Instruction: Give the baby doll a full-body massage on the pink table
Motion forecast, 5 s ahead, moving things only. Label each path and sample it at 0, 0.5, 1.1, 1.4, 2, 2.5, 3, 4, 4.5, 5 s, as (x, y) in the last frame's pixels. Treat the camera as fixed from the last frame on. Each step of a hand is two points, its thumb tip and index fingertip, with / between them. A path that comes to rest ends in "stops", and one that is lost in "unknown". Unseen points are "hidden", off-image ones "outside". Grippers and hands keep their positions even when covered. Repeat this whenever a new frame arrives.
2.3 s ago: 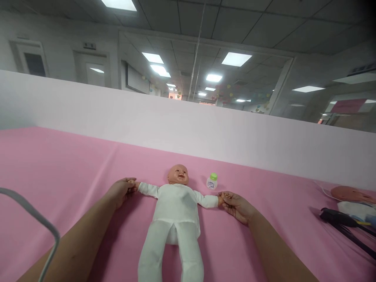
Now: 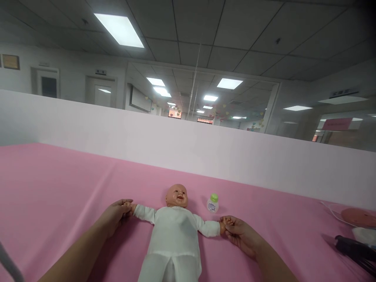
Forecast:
right hand: (224, 225)/(222, 221) (224, 217)/(224, 223) (225, 224)/(222, 218) (225, 224)/(222, 219) (222, 218)/(223, 226) (227, 224)/(224, 220) (225, 218)/(224, 224) (225, 219)/(223, 222) (226, 224)/(223, 220) (225, 219)/(222, 222)

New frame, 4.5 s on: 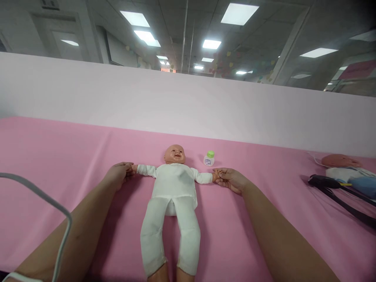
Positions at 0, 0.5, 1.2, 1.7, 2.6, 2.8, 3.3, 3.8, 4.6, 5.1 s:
left hand: (132, 168)/(134, 165) (133, 167)/(133, 165) (135, 165)/(134, 165) (136, 168)/(134, 165) (146, 159)/(141, 156) (152, 163)/(149, 155) (168, 186)/(175, 174) (155, 171)/(154, 170) (148, 162)/(145, 158) (163, 181)/(169, 172)
right hand: (217, 174)/(214, 171) (216, 170)/(214, 172) (217, 171)/(216, 174) (217, 173)/(216, 171) (212, 161)/(219, 154) (202, 165)/(210, 153) (188, 186)/(179, 177) (194, 176)/(193, 167) (205, 165)/(210, 157) (189, 185)/(180, 177)

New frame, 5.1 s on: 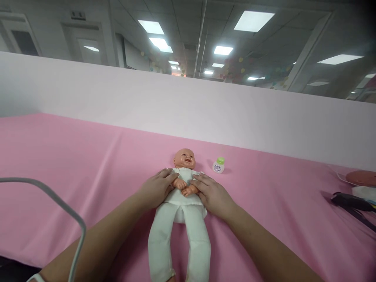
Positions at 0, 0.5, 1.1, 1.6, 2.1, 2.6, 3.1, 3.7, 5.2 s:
left hand: (172, 184)/(178, 175) (156, 166)/(157, 163) (149, 168)/(148, 166) (174, 184)/(179, 173) (174, 186)/(180, 174) (150, 166)/(151, 165) (157, 166)/(156, 165) (177, 190)/(182, 176) (165, 166)/(164, 161)
right hand: (199, 190)/(189, 182) (216, 172)/(217, 164) (223, 174)/(222, 174) (199, 191)/(191, 181) (199, 191)/(191, 180) unknown

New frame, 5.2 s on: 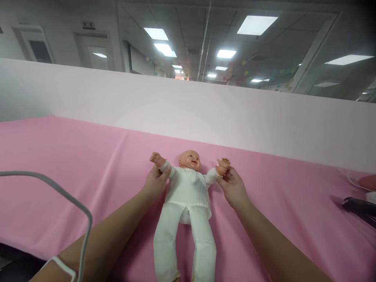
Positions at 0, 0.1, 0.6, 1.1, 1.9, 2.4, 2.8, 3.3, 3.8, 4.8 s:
left hand: (169, 167)/(168, 161) (179, 180)/(179, 167) (184, 191)/(187, 176) (156, 162)/(157, 167) (171, 174)/(169, 167) (177, 186)/(184, 175) (170, 174)/(171, 165) (154, 168)/(157, 168) (157, 166)/(155, 163) (173, 190)/(183, 175)
right hand: (215, 176)/(219, 163) (206, 187)/(202, 173) (200, 195)/(192, 180) unknown

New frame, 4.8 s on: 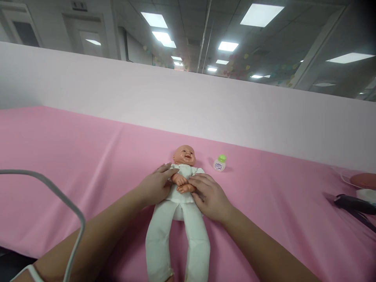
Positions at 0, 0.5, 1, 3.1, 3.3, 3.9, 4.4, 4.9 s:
right hand: (197, 194)/(186, 182) (215, 172)/(219, 164) (222, 173)/(223, 172) (220, 174)/(222, 172) (222, 172)/(224, 170) (223, 171)/(226, 169) (213, 171)/(218, 158) (187, 186)/(178, 180)

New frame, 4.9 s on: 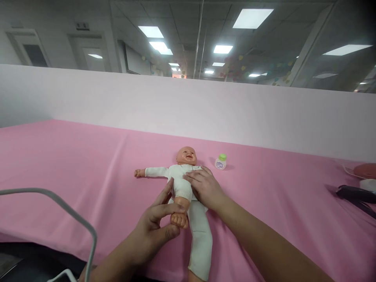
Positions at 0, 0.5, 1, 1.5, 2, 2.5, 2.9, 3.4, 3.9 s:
left hand: (179, 225)/(185, 210) (159, 241)/(166, 224) unknown
right hand: (190, 183)/(182, 178) (203, 175)/(203, 167) (224, 171)/(224, 170) (224, 166)/(225, 166) (200, 176)/(201, 163) (194, 183)/(184, 178) (209, 172)/(208, 161) (225, 171)/(240, 164) (225, 167)/(242, 160)

